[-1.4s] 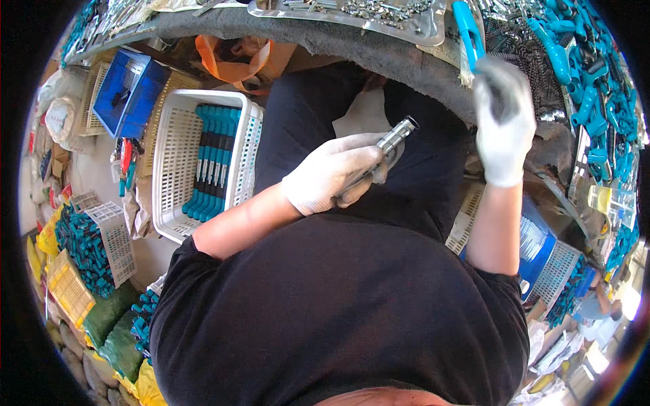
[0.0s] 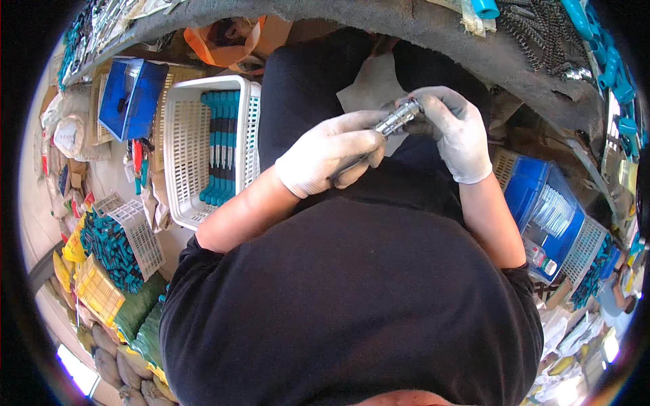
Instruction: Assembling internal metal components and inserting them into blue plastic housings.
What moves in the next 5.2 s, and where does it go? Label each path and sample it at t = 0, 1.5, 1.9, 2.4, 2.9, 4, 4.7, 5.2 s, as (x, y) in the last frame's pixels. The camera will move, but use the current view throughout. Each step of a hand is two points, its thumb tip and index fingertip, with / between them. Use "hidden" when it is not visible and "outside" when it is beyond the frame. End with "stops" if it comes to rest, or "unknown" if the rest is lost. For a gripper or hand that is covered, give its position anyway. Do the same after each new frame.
metal valve body with spring and black lever: (386, 127) (321, 79) (313, 78) (317, 75) (316, 78) (355, 124) (357, 128) (362, 132)
thin metal plunger rod: hidden (350, 50) (338, 45) (341, 43) (344, 49) hidden (397, 106) (411, 110)
left hand: (376, 133)/(391, 121) (308, 78)/(329, 82) (299, 77)/(324, 76) (304, 75)/(329, 72) (304, 76)/(326, 81) (348, 125)/(361, 133) (346, 127)/(365, 133) (349, 137)/(369, 135)
right hand: (422, 98)/(409, 98) (439, 85)/(435, 85) (438, 87)/(435, 85) (429, 88)/(427, 85) (415, 84)/(412, 83) (396, 101)/(376, 99) (409, 93)/(401, 86) (427, 96)/(419, 85)

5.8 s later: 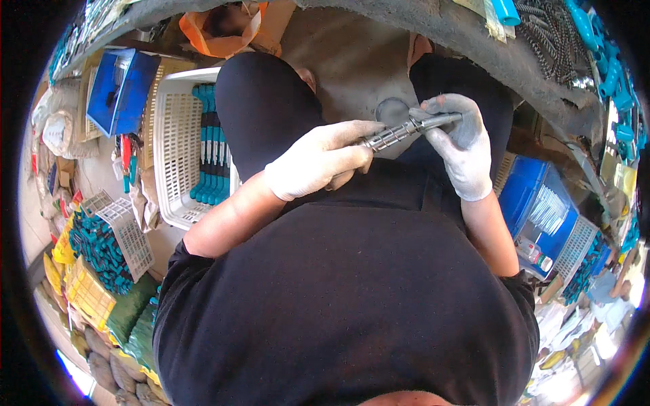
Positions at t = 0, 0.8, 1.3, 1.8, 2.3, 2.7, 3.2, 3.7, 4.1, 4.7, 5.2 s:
metal valve body with spring and black lever: (376, 143) (379, 148) (372, 150) (389, 141) (398, 120) (380, 108) (303, 82) (282, 74) (277, 75) (256, 62) (281, 72)
thin metal plunger rod: (439, 121) (438, 132) (528, 179) (557, 199) hidden hidden hidden hidden hidden hidden hidden
left hand: (368, 153)/(382, 135) (369, 165)/(383, 140) (363, 161)/(377, 145) (389, 152)/(388, 132) (400, 131)/(392, 114) (382, 112)/(377, 101) (300, 84)/(304, 73) (272, 78)/(287, 71) (270, 80)/(279, 68) (252, 57)/(256, 57) (274, 71)/(285, 65)
right hand: (427, 133)/(437, 100) (425, 139)/(437, 124) (419, 158)/(424, 156) (557, 216)/(556, 213) (499, 225)/(498, 224) (530, 181)/(533, 183) (544, 176)/(533, 177) (544, 177)/(534, 178) (546, 189)/(537, 190) (548, 215)/(548, 209) (565, 221)/(565, 214)

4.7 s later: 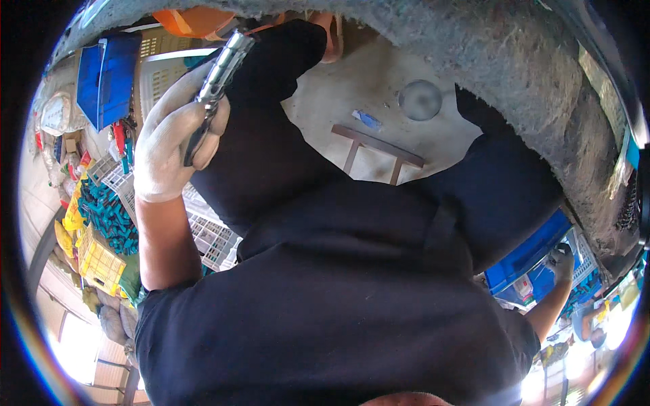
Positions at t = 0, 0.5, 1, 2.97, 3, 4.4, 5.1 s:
metal valve body with spring and black lever: (213, 86) (249, 102) (217, 175) (412, 269) (413, 270) (421, 307) (418, 305)
thin metal plunger rod: hidden hidden hidden (483, 252) (482, 250) hidden (486, 302)
left hand: (195, 98)/(221, 65) (231, 119)/(260, 78) (199, 199)/(238, 150) (426, 304)/(421, 276) (425, 304)/(420, 277) (408, 331)/(429, 289) (404, 322)/(415, 293)
right hand: (555, 252)/(557, 244) (567, 268)/(571, 258) (597, 306)/(606, 290) (485, 268)/(496, 231) (487, 266)/(495, 230) (487, 302)/(488, 306) (472, 297)/(477, 304)

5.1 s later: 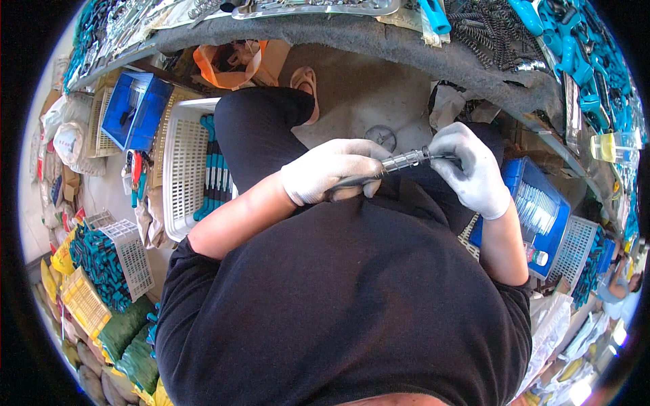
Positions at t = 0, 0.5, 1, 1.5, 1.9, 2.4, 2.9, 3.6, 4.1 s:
metal valve body with spring and black lever: (389, 164) (392, 168) (391, 168) (391, 163) (387, 158) (362, 122) (352, 121) (367, 145) (348, 160)
thin metal plunger rod: (441, 156) (441, 151) hidden hidden hidden (391, 97) (378, 94) hidden hidden
blue plastic housing: (434, 14) (434, 14) (434, 14) (434, 14) (434, 14) outside (459, 29) (401, 114) (384, 119)
left hand: (381, 167)/(388, 173) (380, 171)/(391, 178) (382, 174)/(401, 168) (380, 169)/(395, 169) (375, 163)/(383, 174) (352, 128)/(363, 137) (339, 125)/(354, 137) (357, 149)/(374, 149) (360, 137)/(358, 159)
right hand: (433, 166)/(432, 154) (450, 148)/(446, 142) (428, 147)/(419, 145) (427, 139)/(425, 146) (420, 134)/(419, 139) (438, 22)/outside (510, 16)/(495, 6) (435, 82)/(431, 91) (400, 93)/(410, 108)

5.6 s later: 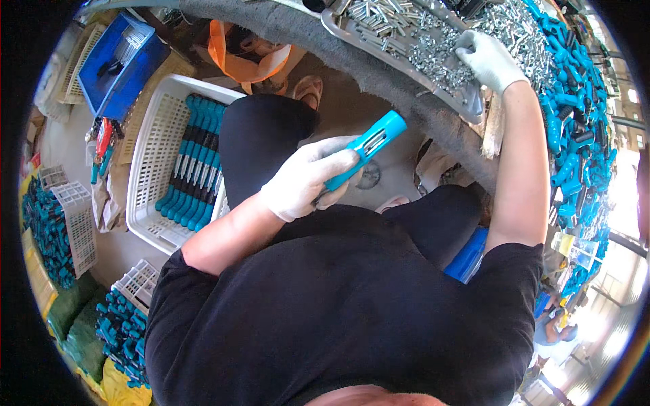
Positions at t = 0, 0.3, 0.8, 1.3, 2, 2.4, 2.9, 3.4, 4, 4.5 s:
metal valve body with spring and black lever: (372, 142) (380, 149) (393, 158) (407, 168) (373, 132) hidden hidden hidden hidden (352, 191)
blue plastic housing: (368, 146) (374, 154) (395, 166) (400, 173) (366, 138) (383, 157) (391, 182) (404, 172) (418, 183) (394, 136)
left hand: (356, 154)/(369, 152) (361, 163)/(370, 167) (392, 175)/(397, 160) (394, 184)/(395, 168) (358, 145)/(367, 145) (377, 163)/(383, 159) (385, 183)/(392, 186) (389, 188)/(397, 171) (395, 205)/(390, 210) (362, 149)/(376, 176)
right hand: (460, 50)/(464, 48) (464, 53)/(469, 47) (407, 176)/(419, 175) (480, 93)/(486, 90) (413, 29)/(413, 14) (416, 155)/(412, 144) (406, 186)/(407, 180) (398, 189)/(405, 181) (413, 195)/(441, 141) (454, 76)/(452, 69)

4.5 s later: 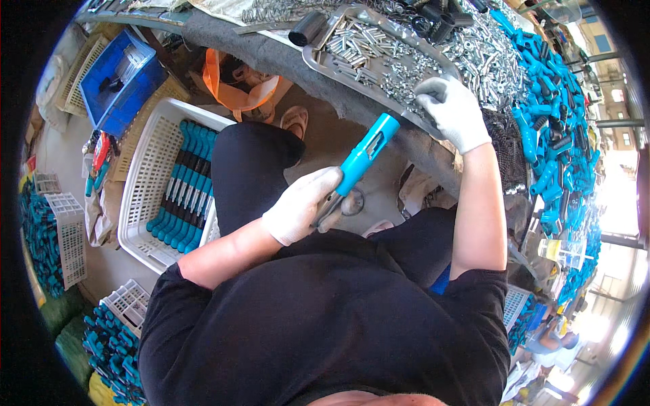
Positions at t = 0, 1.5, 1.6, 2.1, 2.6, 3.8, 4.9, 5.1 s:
metal valve body with spring and black lever: (330, 206) hidden hidden hidden hidden (326, 228) hidden hidden
blue plastic housing: (366, 154) (357, 162) (357, 158) (374, 169) (385, 195) (368, 173) (375, 192) (374, 201)
small silver screw: hidden (359, 159) (350, 153) (363, 173) (378, 195) hidden hidden hidden
left hand: (338, 167)/(352, 193) (342, 190)/(347, 174) (345, 188)/(349, 170) (357, 211)/(352, 176) (364, 225)/(372, 189) (351, 190)/(365, 171) (355, 208)/(368, 182) (371, 217)/(377, 199)
right hand: (424, 98)/(422, 91) (420, 86)/(430, 82) (434, 88)/(436, 84) (377, 186)/(387, 179) (396, 201)/(403, 155) (451, 94)/(451, 90) (381, 214)/(380, 204) (371, 217)/(379, 199)

